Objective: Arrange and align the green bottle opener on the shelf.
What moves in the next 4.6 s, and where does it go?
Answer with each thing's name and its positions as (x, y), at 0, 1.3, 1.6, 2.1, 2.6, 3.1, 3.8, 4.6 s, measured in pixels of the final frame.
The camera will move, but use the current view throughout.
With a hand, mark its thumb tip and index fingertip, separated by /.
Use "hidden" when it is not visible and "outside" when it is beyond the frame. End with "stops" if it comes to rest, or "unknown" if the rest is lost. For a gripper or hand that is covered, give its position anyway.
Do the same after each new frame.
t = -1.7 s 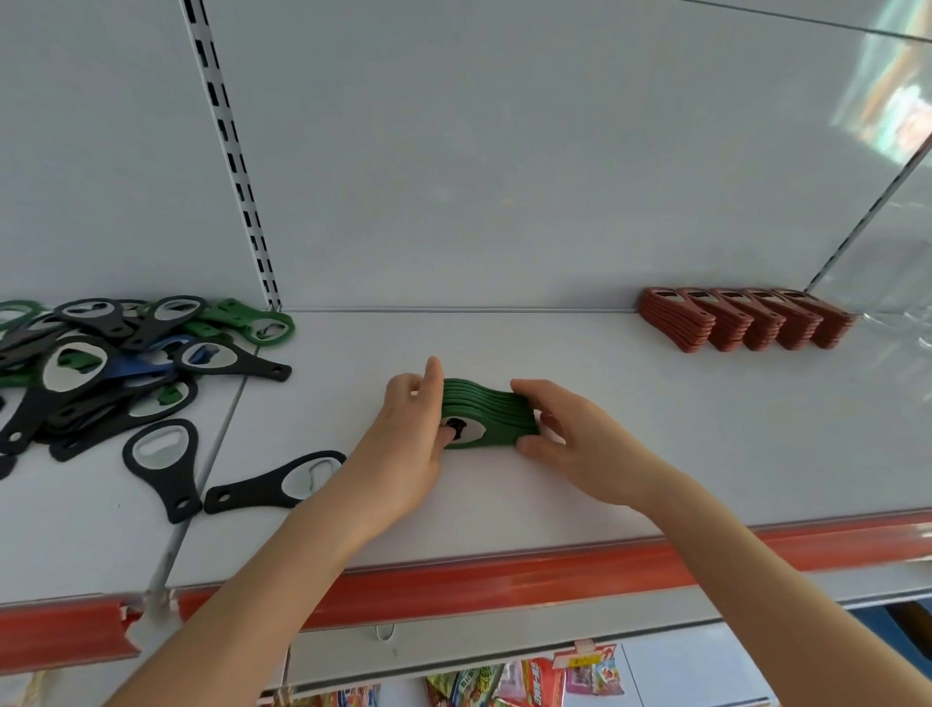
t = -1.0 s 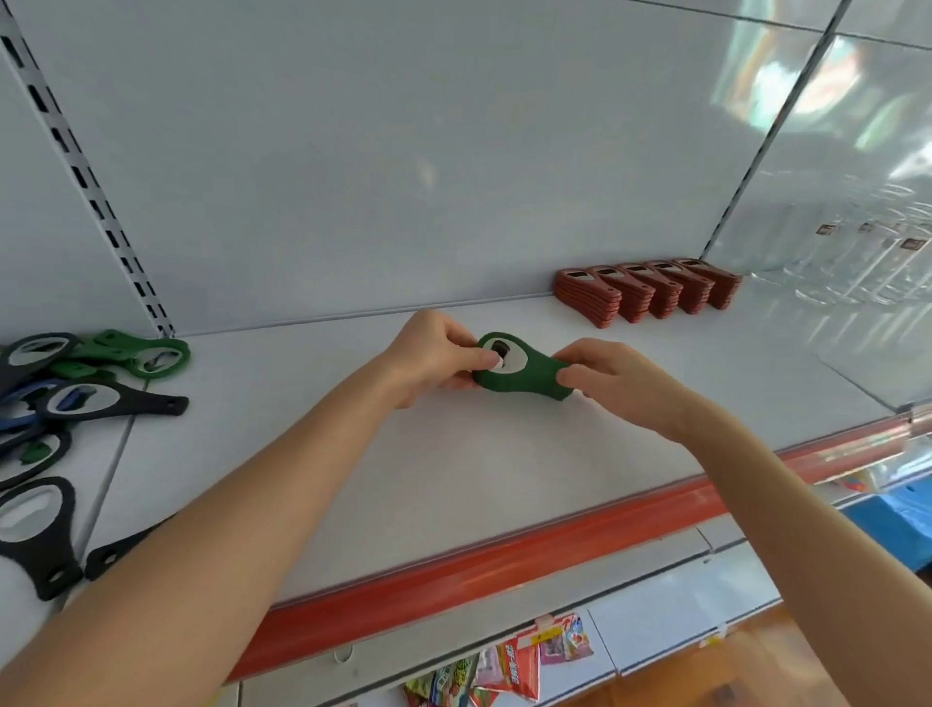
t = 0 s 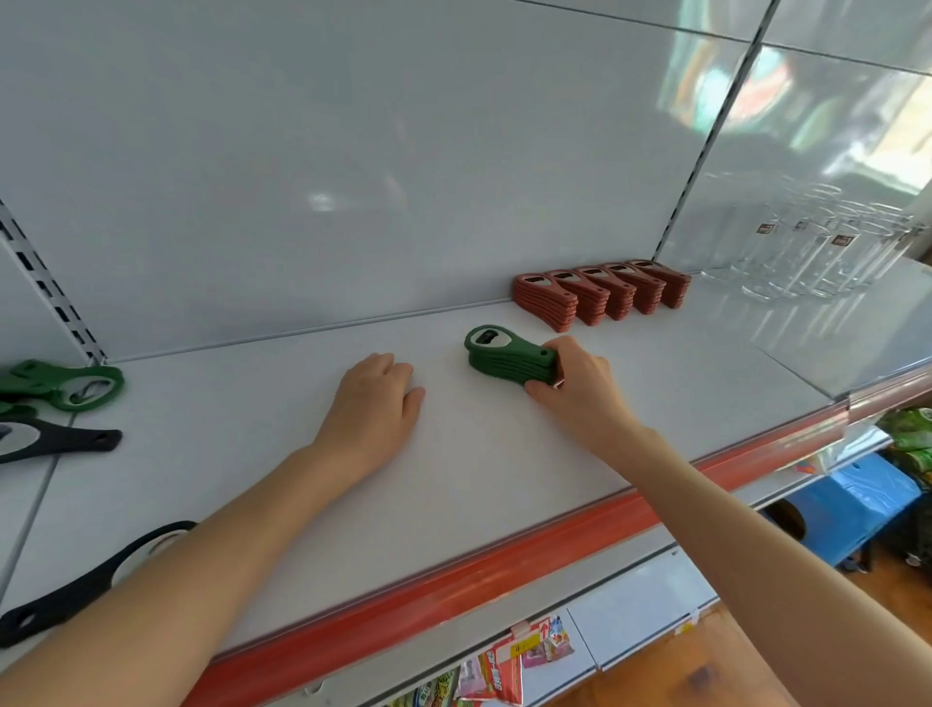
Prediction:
stack of green bottle openers: (510, 356) (506, 301) stops
left hand: (427, 377)/(401, 379) (425, 381)/(406, 374) (424, 383)/(400, 389) (426, 378)/(402, 384) (242, 414)/(233, 387) outside outside outside
right hand: (531, 376)/(537, 351) (508, 315)/(536, 306) (530, 296)/(536, 321) (528, 298)/(534, 318) (341, 317)/(343, 298) (37, 384)/(64, 361) outside (26, 330)/outside

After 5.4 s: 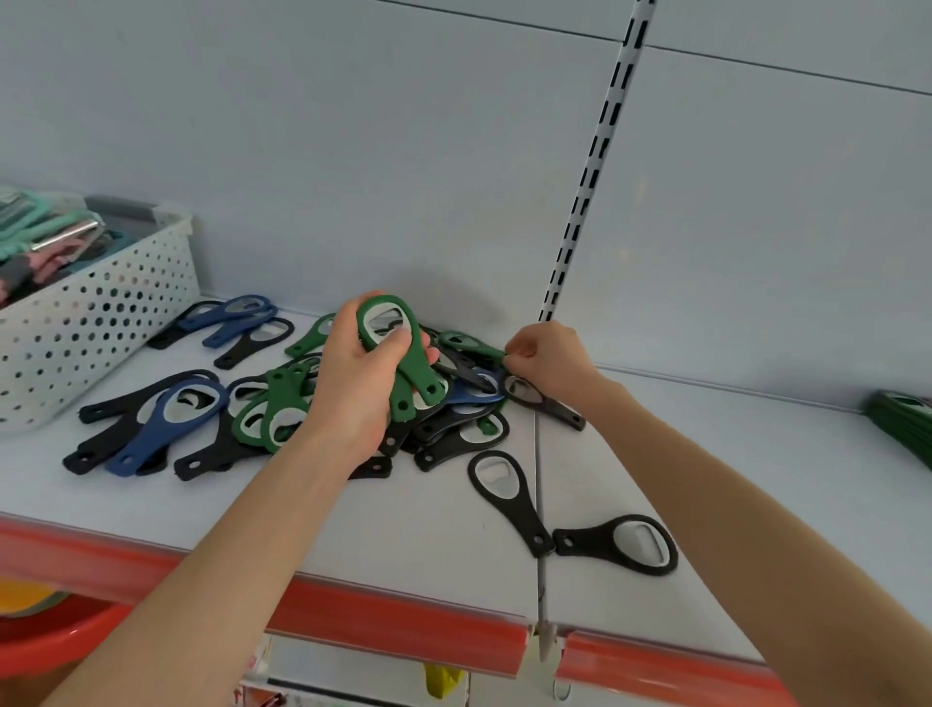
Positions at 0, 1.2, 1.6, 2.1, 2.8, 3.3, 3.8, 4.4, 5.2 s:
stack of green bottle openers: (400, 354) (401, 366) (284, 411) (122, 415) (154, 393) (151, 400) (158, 385) (163, 390) (239, 373)
left hand: (405, 325)/(399, 292) (407, 310)/(414, 313) (301, 383)/(308, 359) (141, 406)/(147, 333) (149, 365)/(144, 315) (142, 334)/(152, 326) (161, 354)/(140, 315) (131, 288)/(168, 321) (251, 334)/(242, 307)
right hand: (513, 354)/(506, 352) (583, 313)/(569, 323) (341, 323)/(336, 329) (274, 380)/(296, 356) (275, 343)/(305, 372) (300, 299)/(299, 300) (296, 309)/(308, 324) (336, 321)/(346, 320) (252, 385)/(239, 375)

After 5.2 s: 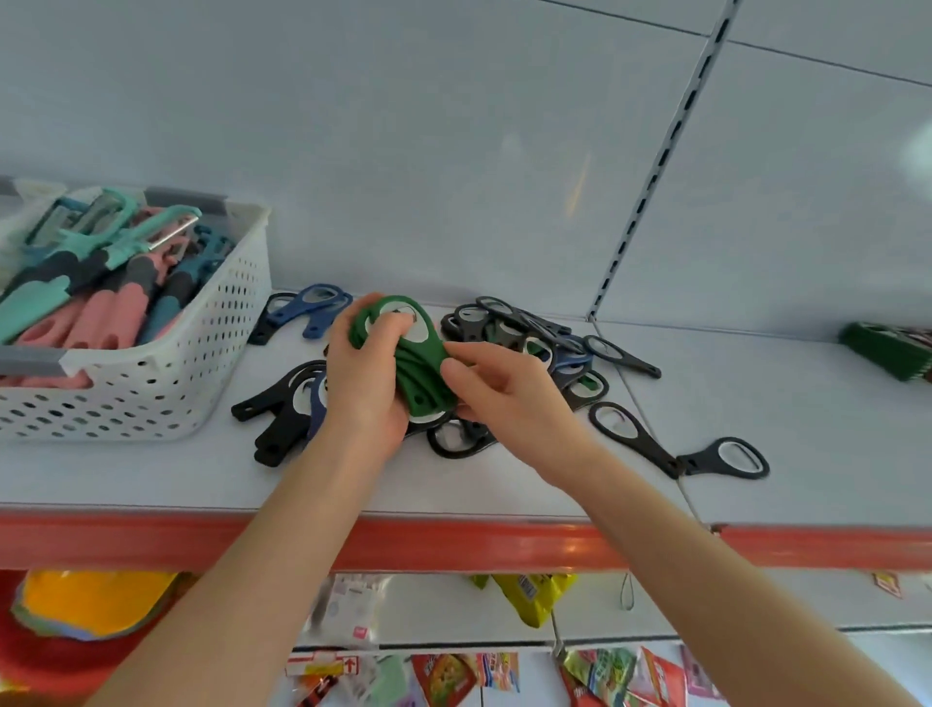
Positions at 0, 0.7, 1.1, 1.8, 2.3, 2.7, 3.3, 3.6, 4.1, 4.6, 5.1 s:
stack of green bottle openers: (411, 354) (687, 369) (739, 395) (738, 391) (743, 388) (831, 396) (880, 402) (869, 379) (854, 365) (849, 355) (845, 351)
left hand: (409, 318)/(391, 293) (716, 370)/(680, 344) (783, 400)/(754, 372) (750, 392)/(727, 342) (757, 379)/(740, 351) (834, 376)/(830, 384) (882, 372)/(863, 388) (867, 377)/(829, 380) (879, 389)/(811, 390) (879, 387)/(820, 388) (851, 386)/(818, 387)
right hand: (440, 362)/(421, 355) (733, 390)/(713, 348) (783, 422)/(765, 374) (795, 404)/(778, 364) (809, 399)/(786, 378) (871, 424)/(866, 396) (930, 421)/outside (916, 398)/(929, 400) (904, 390)/(901, 374) (890, 356)/(892, 350) (883, 373)/(890, 352)

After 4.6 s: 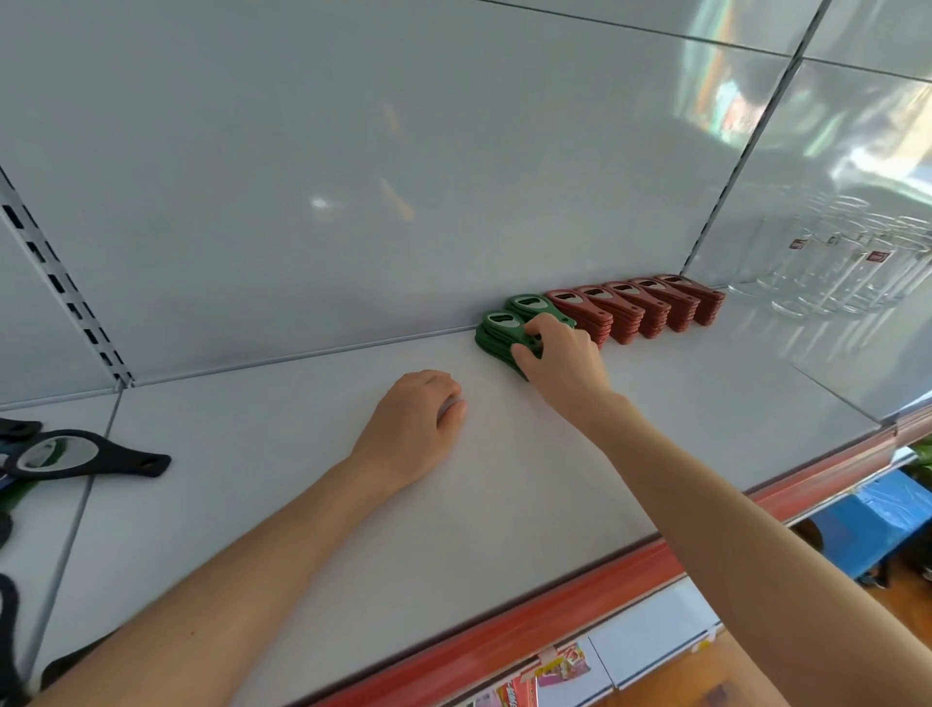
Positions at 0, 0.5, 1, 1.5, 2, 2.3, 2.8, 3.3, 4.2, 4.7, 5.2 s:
blue bottle opener: outside outside outside outside outside outside outside outside outside (6, 540) (57, 536)
left hand: (465, 400)/(449, 400) (462, 396)/(451, 397) (460, 399)/(453, 396) (460, 397)/(452, 398) (459, 397)/(453, 397) (460, 396)/(453, 398) (463, 395)/(440, 386) outside outside outside outside
right hand: (514, 341)/(528, 328) (519, 361)/(528, 330) (507, 338)/(521, 318) (514, 343)/(518, 323) (520, 350)/(525, 327) (520, 344)/(529, 326) (504, 324)/(503, 304) (123, 440)/(119, 408) outside outside/(1, 512) outside/(28, 440)

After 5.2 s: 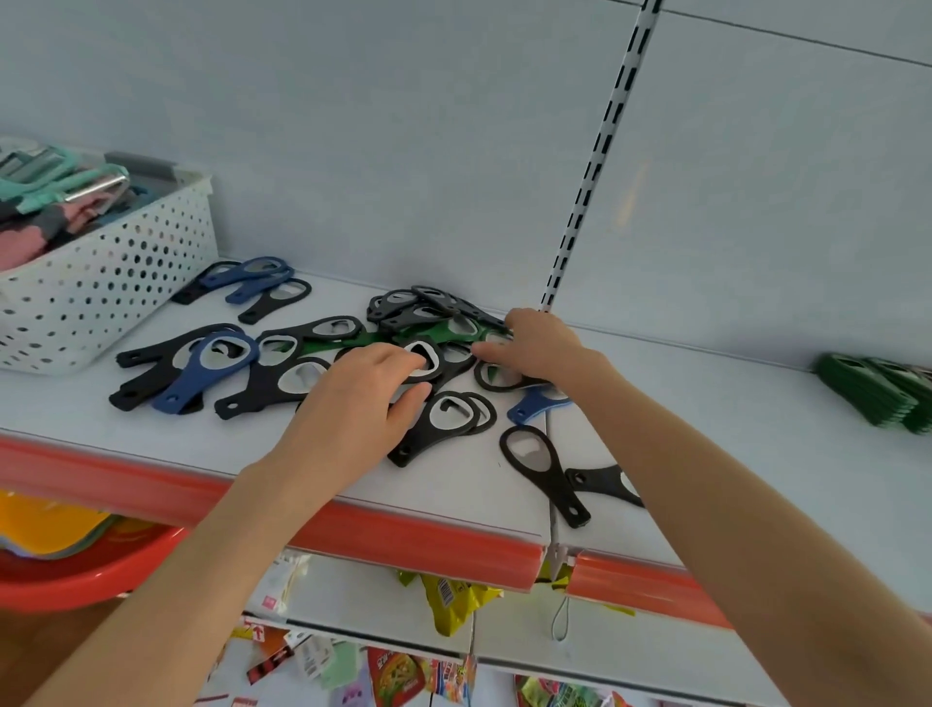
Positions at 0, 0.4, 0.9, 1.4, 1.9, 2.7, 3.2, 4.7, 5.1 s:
stack of green bottle openers: hidden (495, 354) (478, 318) (328, 342) (310, 325) (334, 322) (293, 318) (208, 334) (228, 346)
left hand: (425, 381)/(417, 361) (431, 374)/(428, 351) (469, 331)/(456, 298) (345, 340)/(342, 292) (328, 312)/(332, 282) (345, 289)/(352, 269) (296, 300)/(307, 266) (190, 275)/(203, 266) (216, 287)/(224, 277)
right hand: (473, 342)/(507, 334) (481, 353)/(511, 325) (485, 287)/(486, 279) (412, 317)/(429, 309) (443, 346)/(459, 326) (362, 337)/(365, 334) (424, 343)/(442, 329) (366, 331)/(366, 315) (342, 263)/(352, 255)

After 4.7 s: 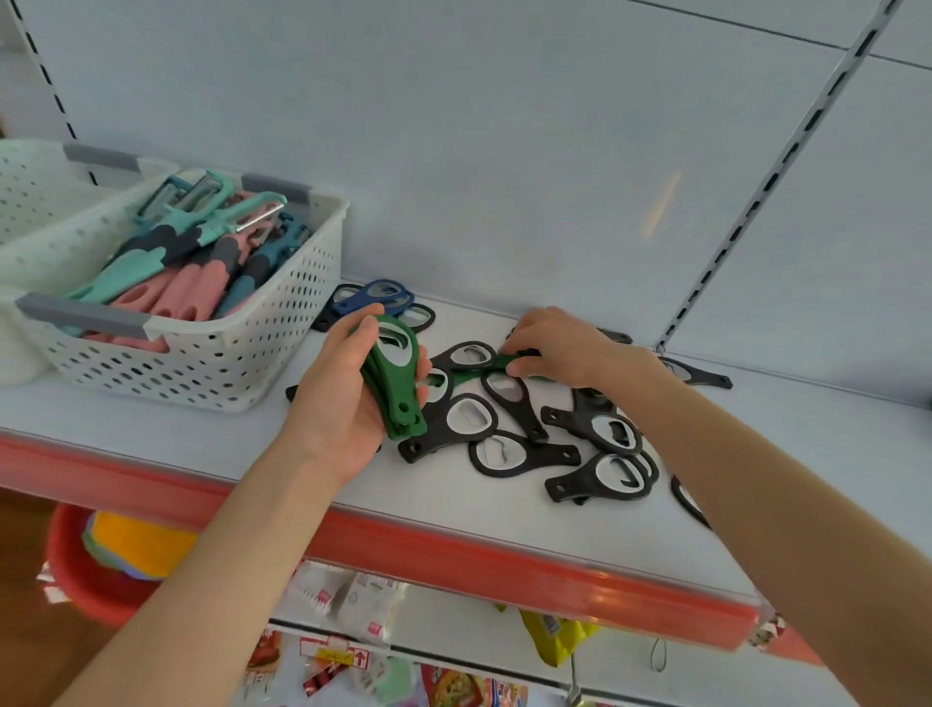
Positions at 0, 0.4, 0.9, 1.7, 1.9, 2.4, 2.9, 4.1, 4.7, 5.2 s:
stack of green bottle openers: (395, 375) (413, 387) (379, 383) (444, 373) (479, 380) (506, 381) (672, 368) outside outside outside
left hand: (378, 314)/(393, 306) (402, 327)/(412, 317) (368, 319)/(377, 316) (463, 298)/(484, 311) (500, 355)/(490, 323) (517, 354)/(514, 327) (699, 353)/(657, 335) (913, 500)/(891, 446) outside/(924, 457) (916, 463)/(901, 478)
right hand: (504, 363)/(495, 344) (505, 299)/(519, 292) (452, 345)/(415, 344) (511, 304)/(510, 292) (525, 328)/(521, 314) (626, 373)/(628, 348) (683, 409)/(690, 371) outside outside outside

